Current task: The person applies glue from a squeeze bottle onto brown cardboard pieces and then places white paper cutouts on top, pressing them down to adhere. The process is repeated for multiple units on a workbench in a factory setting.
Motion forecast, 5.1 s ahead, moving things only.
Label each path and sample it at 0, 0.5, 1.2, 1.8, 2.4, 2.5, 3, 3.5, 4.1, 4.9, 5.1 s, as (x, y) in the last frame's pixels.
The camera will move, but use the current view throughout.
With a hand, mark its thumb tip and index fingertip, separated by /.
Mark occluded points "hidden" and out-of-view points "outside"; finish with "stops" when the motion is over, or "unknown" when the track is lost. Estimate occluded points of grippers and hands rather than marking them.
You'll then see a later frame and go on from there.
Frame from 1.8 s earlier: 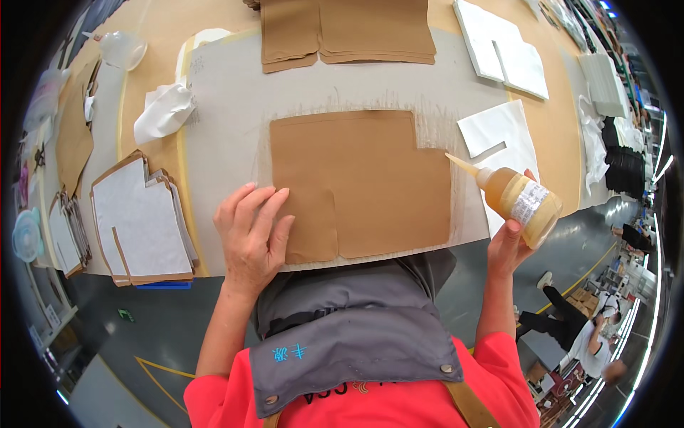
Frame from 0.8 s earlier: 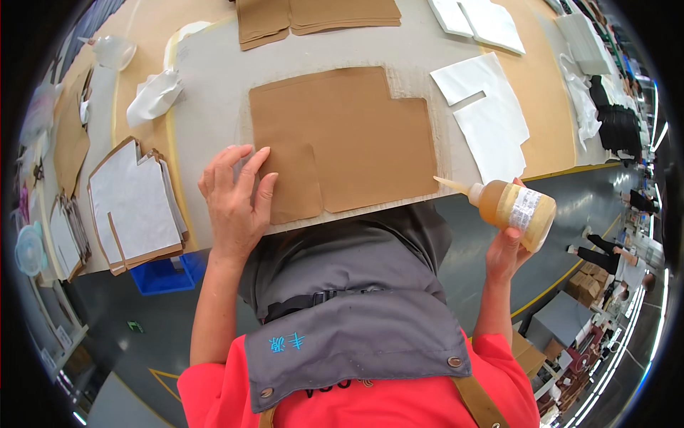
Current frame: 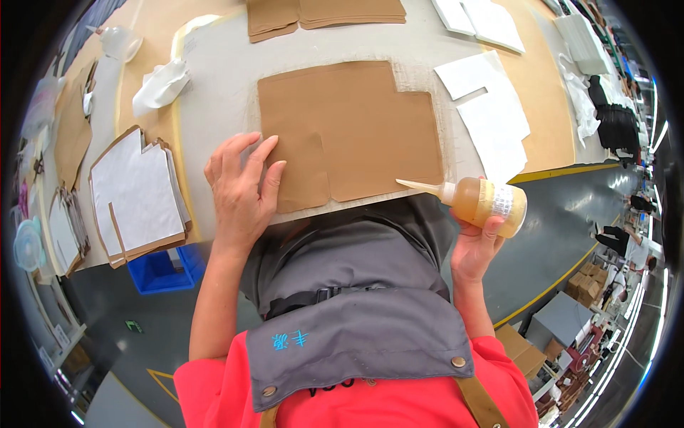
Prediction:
amber glue squeeze bottle: (485, 204) (443, 198) (384, 152) (415, 137) (435, 204) (439, 208) (427, 115) (403, 128) (405, 177) (349, 50) (324, 40)
left hand: (276, 163)/(271, 139) (278, 162)/(277, 139) (265, 171)/(276, 150) (266, 169)/(275, 150) (262, 170)/(277, 147) (259, 171)/(274, 147) (252, 178)/(269, 158) (253, 179)/(269, 159) (253, 176)/(269, 158) (246, 178)/(259, 152) (250, 179)/(263, 154)
right hand: (502, 219)/(497, 186) (469, 212)/(463, 167) (368, 211)/(417, 113) (427, 173)/(457, 108) (431, 253)/(465, 162) (434, 257)/(473, 167) (468, 136)/(462, 90) (438, 152)/(445, 97) (429, 206)/(435, 132) (415, 57)/(390, 39) (383, 42)/(368, 31)

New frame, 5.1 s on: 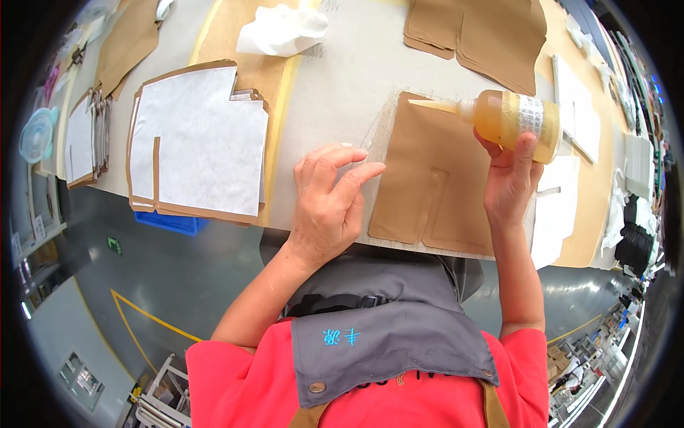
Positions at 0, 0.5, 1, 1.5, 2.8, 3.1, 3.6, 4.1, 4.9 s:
amber glue squeeze bottle: (515, 123) (507, 146) (491, 202) (476, 259) (598, 220) stops
white paper cutout: (557, 205) (557, 205) (557, 205) (557, 205) (540, 202) (539, 204) (564, 239) (607, 254) (451, 195)
left hand: (346, 184)/(376, 169) (346, 183)/(376, 169) (345, 183)/(377, 166) (346, 180)/(379, 165) outside (472, 317)/(496, 320) (581, 222)/(598, 205) (617, 261)/(607, 250) (415, 172)/(417, 150)
right hand: (533, 135)/(517, 107) (525, 158)/(513, 125) (506, 225)/(505, 165) (457, 307)/(500, 219) (573, 168)/(579, 163) (571, 165)/(571, 164) (592, 241)/(600, 242) (576, 276)/(579, 237) (512, 228)/(516, 205)

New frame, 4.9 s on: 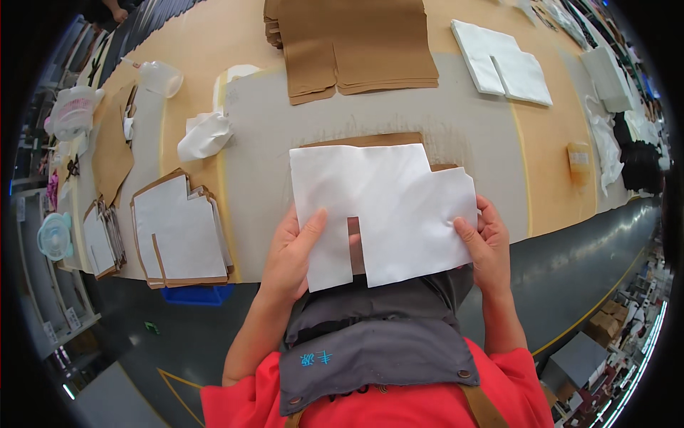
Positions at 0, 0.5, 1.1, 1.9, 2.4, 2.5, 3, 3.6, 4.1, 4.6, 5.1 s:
white paper cutout: (385, 212) (388, 199) (389, 201) (387, 199) stops
left hand: (322, 209)/(330, 188) (331, 191)/(340, 175) (332, 192)/(340, 181) (329, 190)/(316, 161) (337, 195)/(329, 172) (337, 194)/(328, 171) (338, 192)/(326, 169) (336, 199)/(322, 173) (336, 225)/(332, 199) (330, 245)/(330, 233) (325, 247)/(323, 233)
right hand: (457, 220)/(460, 194) (457, 208)/(461, 185) stops

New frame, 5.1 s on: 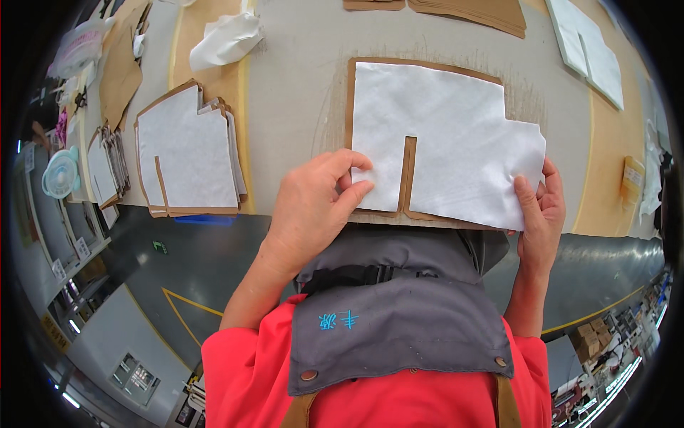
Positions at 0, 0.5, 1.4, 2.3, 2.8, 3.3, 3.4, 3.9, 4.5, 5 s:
white paper cutout: (445, 143) (447, 143) (432, 134) (440, 135) stops
left hand: (364, 185)/(364, 167) (393, 139)/(421, 110) (455, 149)/(484, 127) (476, 184)/(507, 173) (467, 189)/(504, 193) (355, 169)/(405, 158) (348, 190)/(390, 178) (350, 209)/(384, 198) (359, 183)/(393, 165) (374, 102)/(349, 53)
right hand: (519, 175)/(528, 152) (516, 174)/(524, 154) (516, 185)/(528, 159) (518, 197)/(534, 171) (501, 234)/(510, 213) (453, 244)/(464, 202) (438, 245)/(446, 201) (437, 241)/(439, 198) (425, 233)/(441, 161) (456, 113)/(492, 63)

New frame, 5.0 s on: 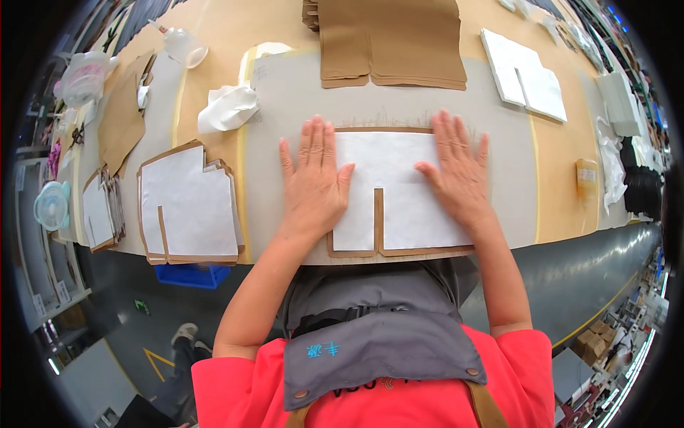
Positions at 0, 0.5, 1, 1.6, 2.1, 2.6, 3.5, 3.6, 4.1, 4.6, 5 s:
brown notched cardboard piece: (378, 201) (378, 201) (378, 201) (378, 201) (378, 201) (378, 201) (378, 201) (378, 201) (371, 201) (382, 222) (208, 244)
white paper cutout: (404, 190) (404, 190) (399, 190) (398, 189) (405, 184) (474, 310) (498, 145) stops
white paper cutout: hidden hidden hidden hidden hidden (399, 189) (399, 189) (399, 189) (400, 188) (390, 216) (216, 232)
left hand: (347, 164)/(326, 124) (351, 201)/(319, 155) (322, 189)/(291, 151) (328, 165)/(320, 130) (329, 161)/(353, 152) (315, 157)/(345, 143) (467, 286)/(489, 247) (470, 302)/(494, 267) (441, 286)/(466, 271) (328, 227)/(270, 168) (177, 251)/(171, 223)
right hand: (414, 166)/(440, 117) (438, 210)/(473, 158) (363, 137)/(366, 134) (371, 142)/(368, 141) (390, 147)/(383, 131) (532, 333)/(532, 327) (565, 124)/(564, 102) (528, 126)/(524, 105) (414, 143)/(423, 126) (458, 200)/(460, 182) (263, 175)/(261, 147)

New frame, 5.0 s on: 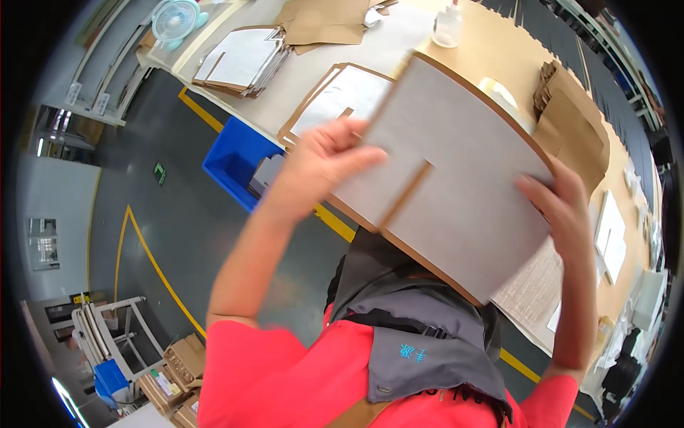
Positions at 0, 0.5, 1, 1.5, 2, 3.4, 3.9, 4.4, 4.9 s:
amber glue squeeze bottle: (604, 332) (604, 332) (604, 332) (604, 332) (604, 332) (602, 332) (606, 309) (581, 234) (562, 227)
brown notched cardboard piece: (438, 182) (393, 129) stops
white paper cutout: (454, 180) (412, 121) stops
brown notched cardboard piece: (572, 134) (572, 134) (576, 149) (587, 147) (620, 178) (521, 253) stops
left hand: (384, 156)/(388, 131) (319, 96)/(315, 76) (416, 107)/(421, 87) (549, 124)/(537, 123) (612, 162)/(618, 157) (502, 275)/(524, 239) (481, 267)/(499, 234) (481, 252)/(490, 229) (482, 254)/(491, 231)
right hand: (524, 181)/(518, 162) (535, 149)/(537, 150) (544, 164)/(546, 166) (566, 161)/(564, 162) (616, 198)/(621, 196) (598, 327)/(602, 330) (605, 335)/(606, 307) (564, 256)/(590, 235) (523, 252)/(567, 227)

